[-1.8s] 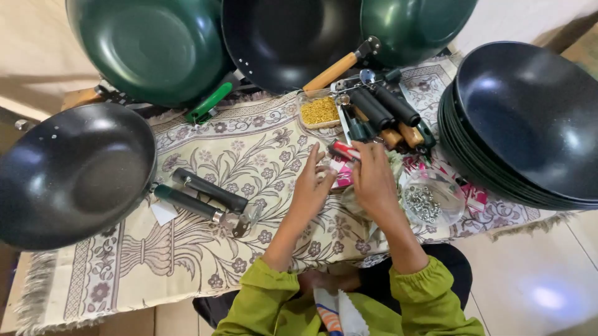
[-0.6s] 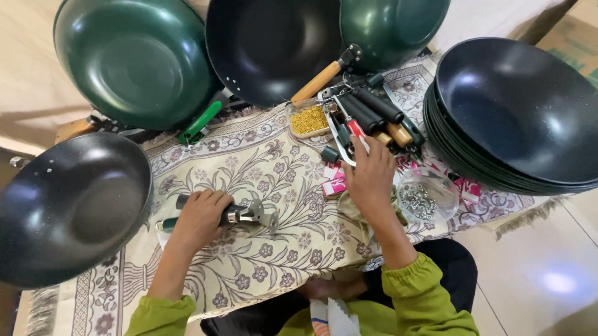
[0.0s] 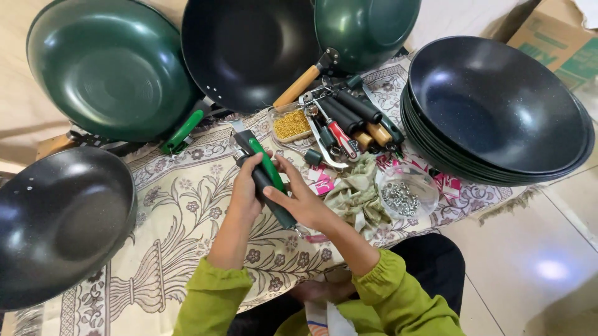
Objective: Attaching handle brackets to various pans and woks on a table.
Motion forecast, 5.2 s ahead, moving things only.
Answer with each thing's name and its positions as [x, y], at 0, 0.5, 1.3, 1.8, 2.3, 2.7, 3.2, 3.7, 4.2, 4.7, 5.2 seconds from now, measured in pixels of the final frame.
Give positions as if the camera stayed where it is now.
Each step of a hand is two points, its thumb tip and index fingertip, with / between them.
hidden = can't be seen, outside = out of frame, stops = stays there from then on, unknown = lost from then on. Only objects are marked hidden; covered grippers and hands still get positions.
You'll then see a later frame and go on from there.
pair of black and green pan handles: [263, 175] [306, 127] [351, 73] [346, 85] [355, 82] stops
black speckled wok without a handle: [495, 105] [495, 105] [495, 105] [495, 105] [495, 105] [495, 105] [495, 105] [495, 105] [493, 104] [490, 105] [507, 97]
left hand: [265, 155]/[273, 151] [301, 121]/[307, 124] [307, 156]/[306, 145] [313, 161]/[309, 148] [331, 198]/[330, 176] [338, 202]/[339, 186] [342, 169]/[340, 160] [399, 121]/[388, 95] [426, 80]/[405, 77] [418, 92]/[424, 86] [425, 96]/[431, 76]
right hand: [263, 191]/[275, 153] [306, 170]/[308, 113] [370, 91]/[367, 66] [366, 97]/[363, 83] [354, 121]/[340, 101] [358, 201]/[343, 182] [390, 236]/[382, 217] [576, 173]/outside [575, 141]/outside [570, 141]/[597, 123] outside

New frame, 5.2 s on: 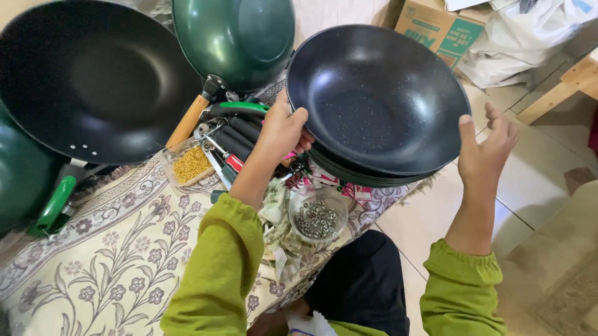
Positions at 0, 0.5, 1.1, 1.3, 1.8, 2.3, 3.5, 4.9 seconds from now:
black speckled wok without a handle: [377, 101] [294, 120] [159, 247] [159, 258] [151, 270] [150, 269] [153, 267] [121, 287]
left hand: [298, 117]/[303, 93] [178, 190]/[156, 140] outside outside outside outside [208, 334]/[203, 333] outside
right hand: [468, 120]/[487, 105] [417, 146]/[437, 102] [248, 211]/[240, 175] [237, 211]/[230, 178] [207, 253]/[211, 215] [194, 335]/[204, 327] [282, 246]/[281, 241] [261, 220]/[243, 203]

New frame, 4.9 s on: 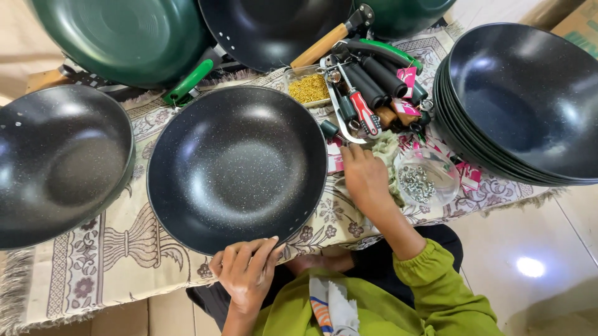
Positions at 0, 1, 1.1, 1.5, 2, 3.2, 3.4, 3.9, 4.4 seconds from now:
pink and white paper tag: [335, 163] [332, 180] [333, 181] [331, 194] [329, 201] [332, 200] [334, 199] [337, 198] [340, 197]
left hand: [282, 241]/[276, 240] [331, 209]/[327, 181] [337, 196]/[323, 168] [335, 192]/[331, 171] [337, 196]/[333, 179] [340, 199]/[339, 189] [349, 194]/[345, 186] [340, 186]/[340, 180] [342, 185]/[343, 182]
right hand: [356, 169]/[346, 147] [345, 176]/[334, 170] [345, 178]/[335, 170] [352, 174]/[341, 163] [338, 190]/[337, 186] [348, 182]/[342, 168] [347, 179]/[341, 166] [347, 179]/[342, 167] [346, 179]/[342, 175]

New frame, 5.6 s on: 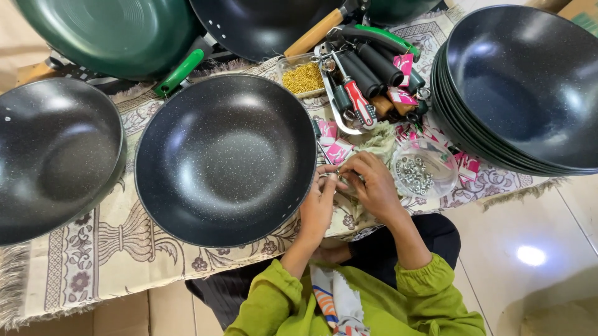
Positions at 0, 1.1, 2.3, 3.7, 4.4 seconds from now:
pink and white paper tag: hidden [347, 189] [345, 201] stops
left hand: [334, 177]/[337, 169] [352, 185]/[338, 190] [343, 179]/[345, 177] stops

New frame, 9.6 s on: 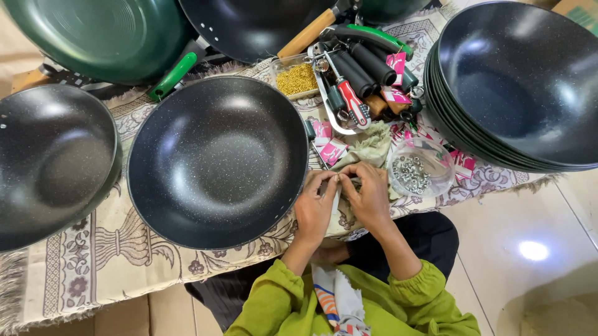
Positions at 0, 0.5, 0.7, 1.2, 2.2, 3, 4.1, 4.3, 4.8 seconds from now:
pink and white paper tag: [335, 202] [337, 200] [335, 200] [334, 205] [337, 189] [337, 190] [329, 186] [329, 186] hidden
left hand: [336, 176]/[337, 174] [329, 180]/[330, 178] [324, 182]/[326, 181] [330, 196]/[331, 192] [329, 170]/[330, 169] [330, 177]/[325, 164] [341, 231]/[345, 211] [296, 229]/[285, 216] [290, 226]/[285, 219]
right hand: [339, 175]/[342, 176] [350, 166]/[347, 161] [342, 169]/[338, 162] [322, 178]/[325, 165] [342, 167]/[323, 162] [352, 136]/[347, 132] [327, 144]/[306, 136] [312, 169]/[310, 153] [331, 189]/[321, 175]

